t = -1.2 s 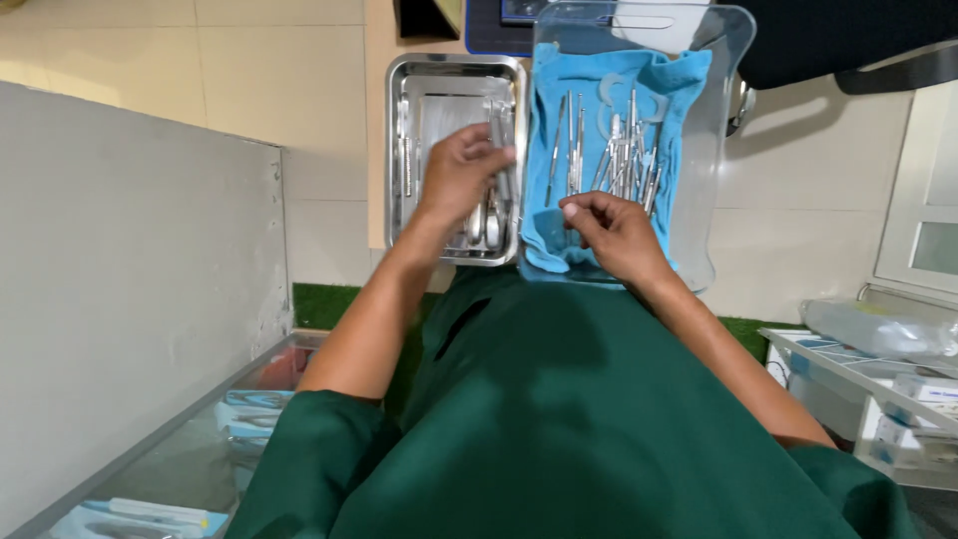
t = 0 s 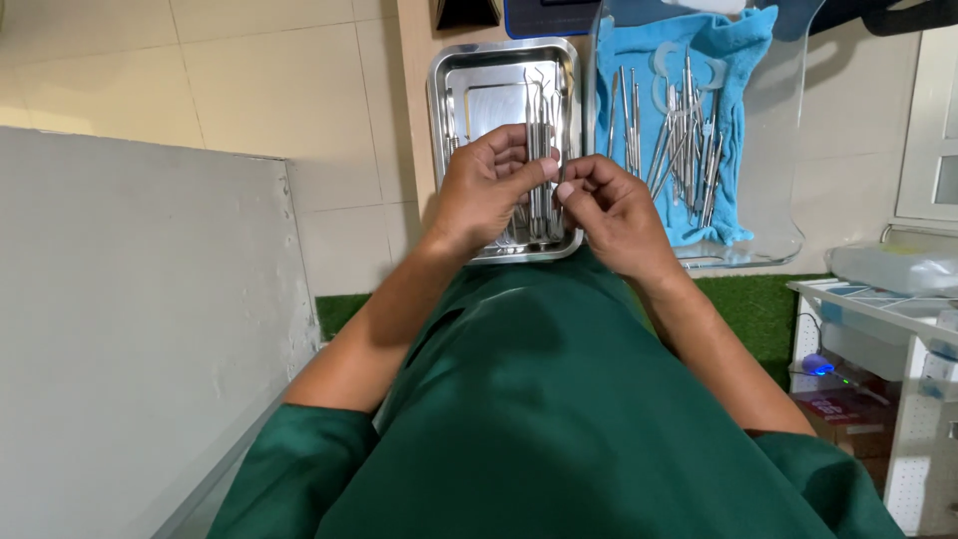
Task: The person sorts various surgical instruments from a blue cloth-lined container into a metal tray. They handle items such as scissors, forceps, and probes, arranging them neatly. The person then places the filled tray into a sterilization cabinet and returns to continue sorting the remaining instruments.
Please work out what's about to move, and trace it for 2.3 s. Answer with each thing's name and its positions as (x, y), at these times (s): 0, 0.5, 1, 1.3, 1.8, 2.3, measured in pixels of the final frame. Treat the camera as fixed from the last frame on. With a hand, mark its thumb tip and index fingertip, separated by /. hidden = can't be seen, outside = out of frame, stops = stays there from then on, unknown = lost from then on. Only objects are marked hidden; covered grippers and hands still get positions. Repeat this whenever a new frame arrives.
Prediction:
bundle of thin metal dental probes: (539, 153) (530, 143) (540, 138) (547, 136) (545, 138) (550, 119)
left hand: (551, 164)/(550, 138) (538, 150)/(533, 123) (551, 143)/(544, 119) (559, 141)/(552, 121) (552, 138)/(550, 119) (557, 124)/(560, 109)
right hand: (563, 188)/(560, 185) (537, 180)/(540, 174) (554, 161)/(552, 157) (547, 171)/(552, 156) (549, 166)/(553, 154) (553, 141)/(570, 142)

